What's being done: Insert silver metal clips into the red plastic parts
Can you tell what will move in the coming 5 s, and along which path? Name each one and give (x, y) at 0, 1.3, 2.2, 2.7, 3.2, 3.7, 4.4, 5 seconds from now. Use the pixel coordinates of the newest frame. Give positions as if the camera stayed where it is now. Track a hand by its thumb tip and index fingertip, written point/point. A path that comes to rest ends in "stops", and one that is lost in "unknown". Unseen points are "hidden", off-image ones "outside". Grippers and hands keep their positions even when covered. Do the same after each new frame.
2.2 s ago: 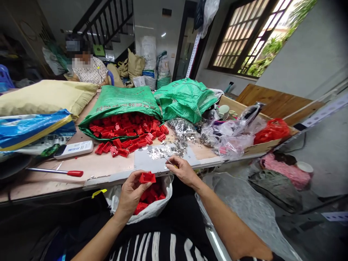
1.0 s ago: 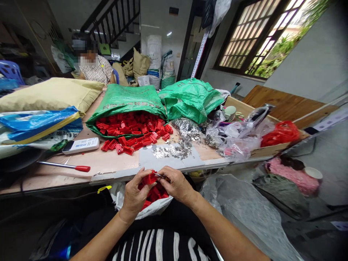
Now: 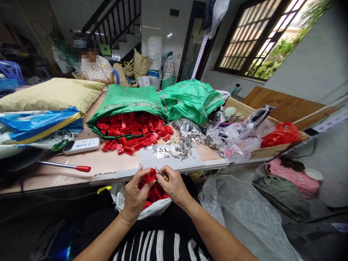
red plastic part: (150, 176) (150, 177) (152, 178) (153, 182) stops
left hand: (152, 179)/(151, 171) (153, 181)/(152, 173) (153, 181)/(152, 172) (154, 184)/(157, 175) (154, 184)/(154, 175) (154, 186)/(157, 177) (155, 184)/(156, 175) (154, 185)/(153, 176)
right hand: (157, 175)/(159, 179) (160, 175)/(160, 179) (163, 179)/(163, 182) (162, 180)/(164, 184) stops

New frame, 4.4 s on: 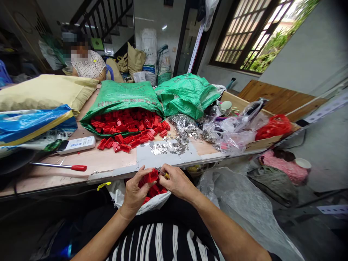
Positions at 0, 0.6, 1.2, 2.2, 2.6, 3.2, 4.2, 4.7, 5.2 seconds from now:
red plastic part: (151, 176) (150, 177) (150, 178) (150, 179) (150, 178) (139, 168) (136, 163) (142, 160) (144, 160)
small yellow-handled pick tool: (163, 173) (163, 173) (162, 171) (160, 171) (160, 171) (156, 146) (154, 141) (156, 146) (156, 155)
silver metal clip: hidden hidden hidden hidden hidden hidden (150, 142) (151, 148) (150, 159)
left hand: (153, 180)/(153, 171) (152, 181)/(150, 172) (152, 182)/(150, 172) (153, 183)/(153, 173) (152, 183)/(151, 173) (141, 172)/(138, 164) (136, 163)/(133, 154) (141, 160)/(140, 153) (143, 159)/(142, 151)
right hand: (161, 177)/(163, 179) (161, 177)/(162, 178) (157, 176)/(159, 176) (153, 179)/(156, 175) (155, 179)/(158, 175) (151, 152)/(151, 152) (153, 144)/(150, 144) (153, 150)/(151, 150) (149, 160)/(150, 161)

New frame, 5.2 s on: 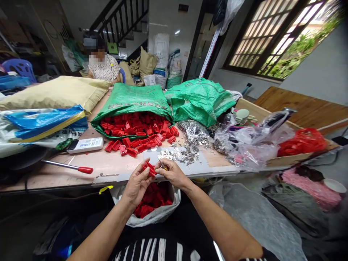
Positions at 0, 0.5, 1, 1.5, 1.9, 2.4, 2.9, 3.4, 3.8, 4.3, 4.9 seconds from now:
red plastic part: (150, 169) (151, 172) (152, 171) (153, 172) (152, 174) (148, 171) (148, 170) (148, 170) (148, 171) (147, 172) (149, 177)
small yellow-handled pick tool: (163, 165) (164, 170) (160, 178) (162, 180) (166, 175) (162, 169) (158, 175) (160, 174) (161, 174) (163, 173) hidden
silver metal clip: (157, 167) (157, 175) hidden hidden hidden hidden hidden hidden hidden hidden hidden
left hand: (150, 168)/(149, 158) (152, 171)/(151, 159) (154, 173)/(154, 161) (155, 176)/(155, 164) (154, 178)/(153, 164) (153, 177)/(152, 168) (151, 176)/(153, 166) (151, 176)/(153, 166) (150, 176)/(152, 167) (152, 177)/(152, 167) (146, 174)/(148, 172)
right hand: (155, 170)/(156, 170) (156, 178)/(157, 173) (158, 179)/(153, 179) (158, 182)/(155, 182) (158, 181)/(160, 177) (159, 172)/(157, 170) (159, 177)/(155, 175) (159, 176)/(155, 176) (156, 176)/(154, 176) (163, 175)/(158, 171) (157, 181)/(150, 173)

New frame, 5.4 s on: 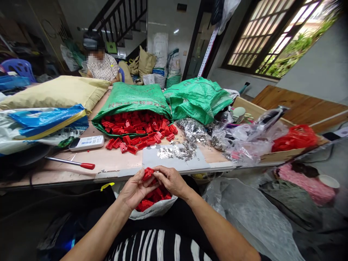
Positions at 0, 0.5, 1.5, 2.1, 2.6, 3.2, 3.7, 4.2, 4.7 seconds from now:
red plastic part: (133, 149) (133, 149) (133, 149) (145, 173) (149, 177) (157, 178) (159, 180) (156, 178) (157, 179)
small yellow-handled pick tool: hidden hidden hidden (153, 174) (163, 169) (175, 163) (167, 169) (168, 168) (166, 176)
silver metal clip: hidden hidden hidden hidden hidden (168, 165) (160, 174) (161, 172) (162, 178)
left hand: (144, 171)/(146, 169) (140, 173)/(142, 171) (148, 185)/(148, 180) (150, 178)/(146, 167) (152, 179)/(149, 175) (160, 177)/(160, 177) (161, 176)/(162, 178) (162, 181)/(159, 171) (161, 182)/(157, 176)
right hand: (155, 174)/(150, 173) (151, 175)/(146, 173) (137, 157)/(133, 153) (150, 178)/(148, 179) (182, 157)/(180, 156) (170, 163)/(171, 164) (162, 172)/(163, 173) (163, 171)/(165, 171) (163, 178)/(164, 179)

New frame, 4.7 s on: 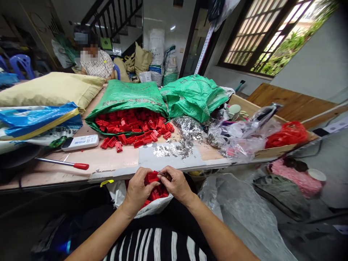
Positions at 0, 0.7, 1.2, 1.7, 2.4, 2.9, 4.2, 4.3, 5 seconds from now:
red plastic part: (153, 178) (152, 180) (154, 181) (154, 181) (155, 184) (155, 186) (138, 169) (137, 169) (141, 166)
small yellow-handled pick tool: (163, 174) (162, 177) (162, 177) (169, 171) (164, 175) (163, 176) (157, 147) (155, 151) (152, 167)
silver metal clip: hidden hidden hidden hidden hidden hidden (154, 149) (151, 154) (148, 167)
left hand: (157, 180)/(153, 174) (153, 180)/(155, 174) (154, 181)/(157, 176) (154, 181)/(156, 174) (157, 185)/(159, 178) (159, 190)/(158, 180) (141, 173)/(138, 161) (140, 171)/(135, 158) (142, 168)/(140, 154)
right hand: (159, 176)/(160, 177) (160, 179)/(160, 181) (161, 180)/(160, 181) (162, 174)/(162, 175) (157, 182)/(162, 178) (160, 186)/(161, 179) (156, 150)/(155, 149) (152, 155)/(152, 154) (152, 170)/(147, 170)

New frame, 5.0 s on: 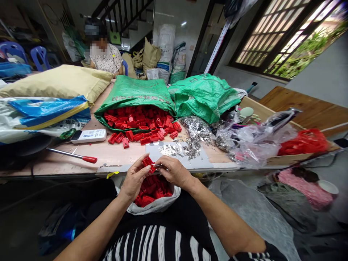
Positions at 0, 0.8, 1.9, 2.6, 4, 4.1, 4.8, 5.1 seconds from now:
red plastic part: hidden hidden hidden hidden hidden hidden (149, 154) (153, 174)
small yellow-handled pick tool: (160, 166) (161, 166) hidden hidden hidden hidden (158, 154) (164, 168)
left hand: (151, 166)/(148, 152) (151, 168)/(153, 158) (150, 167)/(155, 158) (153, 165)/(153, 161) (158, 187)/(158, 178) (158, 186)/(158, 179) (151, 170)/(149, 162) (156, 174)/(155, 168)
right hand: (160, 169)/(154, 169) (160, 169)/(154, 163) (158, 167)/(155, 167) (161, 172)/(156, 162) (161, 154)/(160, 151) (159, 150)/(157, 145) (154, 156)/(151, 155) (161, 172)/(157, 170)

